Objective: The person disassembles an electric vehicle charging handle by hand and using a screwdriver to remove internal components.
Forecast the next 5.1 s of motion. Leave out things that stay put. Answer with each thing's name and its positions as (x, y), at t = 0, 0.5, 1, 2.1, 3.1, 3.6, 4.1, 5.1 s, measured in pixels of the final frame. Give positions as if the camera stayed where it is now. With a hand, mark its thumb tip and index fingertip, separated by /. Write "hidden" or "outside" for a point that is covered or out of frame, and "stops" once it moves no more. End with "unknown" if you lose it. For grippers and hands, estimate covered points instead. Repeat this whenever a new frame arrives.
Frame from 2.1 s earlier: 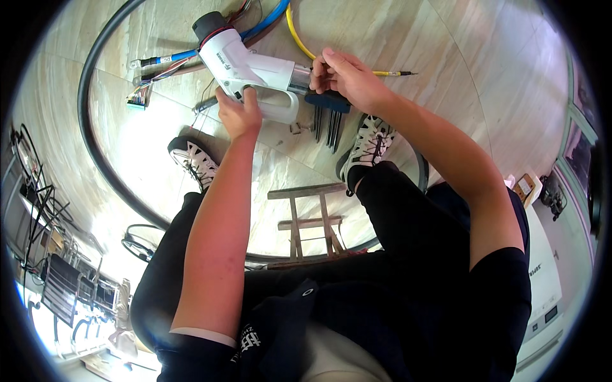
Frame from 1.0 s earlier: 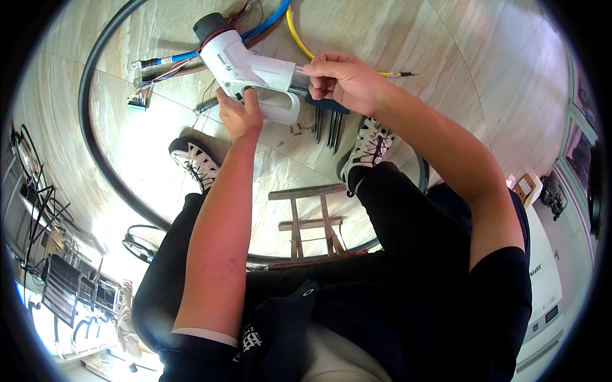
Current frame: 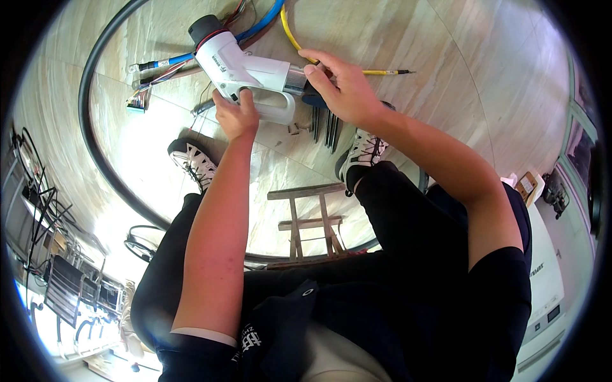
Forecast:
right hand: (307, 74)/(306, 61) (310, 80)/(309, 66) (315, 58)/(302, 78) (320, 64)/(308, 73) (322, 59)/(309, 74) (315, 67)/(310, 67) (316, 59)/(309, 80) (309, 62)/(311, 76)

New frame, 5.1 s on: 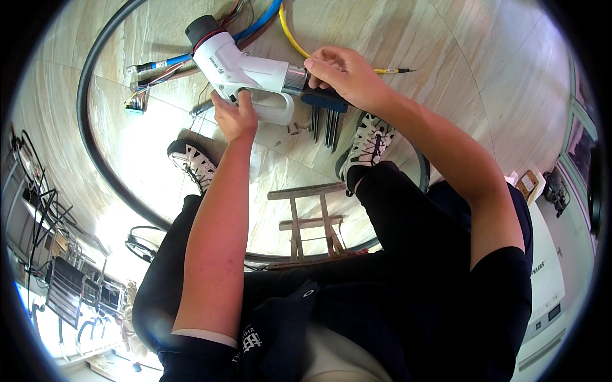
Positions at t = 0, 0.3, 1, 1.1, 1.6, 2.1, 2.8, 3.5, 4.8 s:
right hand: (306, 61)/(310, 75) (296, 64)/(298, 79) (314, 57)/(304, 78) (311, 54)/(304, 79) (294, 69)/(303, 76) (315, 59)/(297, 68) (303, 54)/(303, 83) (305, 72)/(308, 71) (302, 74)/(295, 70)

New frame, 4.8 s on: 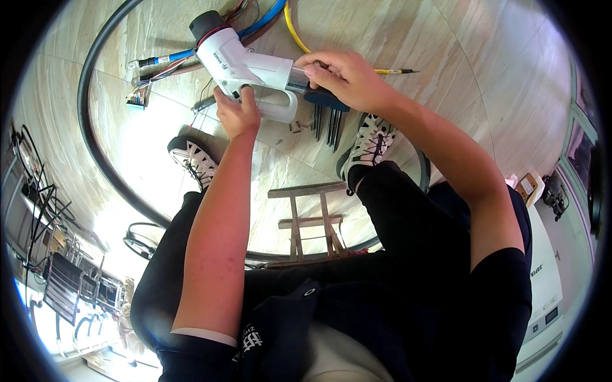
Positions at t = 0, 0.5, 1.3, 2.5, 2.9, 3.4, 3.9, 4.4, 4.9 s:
right hand: (306, 72)/(299, 68) (315, 57)/(300, 72) (313, 70)/(308, 67) (307, 74)/(307, 72) (319, 66)/(311, 70) (300, 67)/(310, 77) (306, 76)/(308, 68) (319, 57)/(309, 74) (301, 68)/(306, 71)

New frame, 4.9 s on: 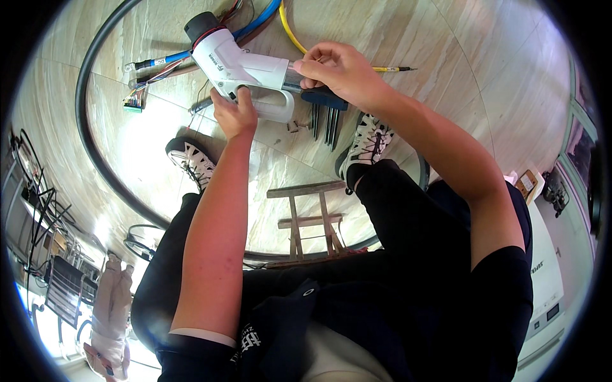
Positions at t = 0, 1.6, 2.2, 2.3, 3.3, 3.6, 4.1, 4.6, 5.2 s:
small black hex key: hidden (319, 70) (316, 59) (316, 60) (316, 62) (312, 59) (308, 63) (315, 62) (308, 64)
right hand: (297, 67)/(302, 70) (308, 73)/(307, 62) (311, 69)/(302, 68) (312, 68)/(302, 68) (311, 66)/(308, 76) (309, 65)/(298, 61) (308, 67)/(306, 71) (319, 67)/(304, 59) (307, 60)/(302, 60)

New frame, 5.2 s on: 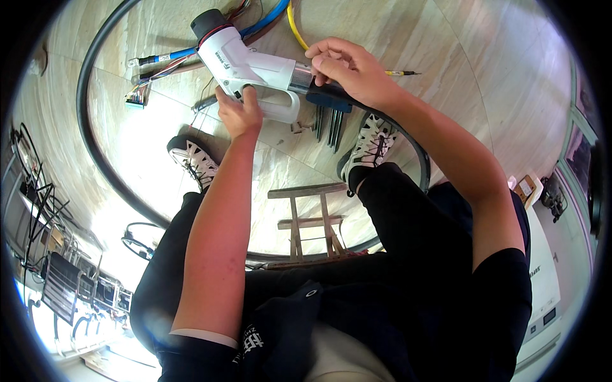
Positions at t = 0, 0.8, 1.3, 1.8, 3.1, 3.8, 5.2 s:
small black hex key: (317, 65) (316, 64) (321, 64) (316, 52) (314, 53) (317, 54) (306, 59)
right hand: (316, 61)/(310, 61) (318, 62)/(308, 61) (325, 72)/(318, 62) (329, 46)/(316, 43) (326, 39)/(317, 46) (327, 43)/(320, 49) (306, 80)/(302, 58)

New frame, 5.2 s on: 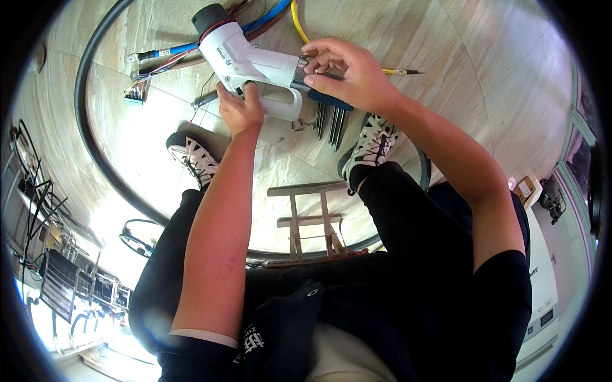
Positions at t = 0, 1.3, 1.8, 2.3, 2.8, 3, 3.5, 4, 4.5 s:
small black hex key: (310, 56) (315, 60) (314, 53) (323, 51) (361, 31) (352, 31) (350, 32) (350, 32) hidden
small metal screw: hidden hidden hidden (308, 65) (308, 65) (308, 65) (307, 63) (305, 64) (343, 43)
right hand: (310, 77)/(305, 55) (320, 55)/(308, 60) (311, 58)/(309, 48) (317, 57)/(311, 49) (354, 32)/(352, 23) (348, 33)/(347, 25) (311, 54)/(311, 58) (304, 65)/(314, 63) (340, 36)/(346, 44)

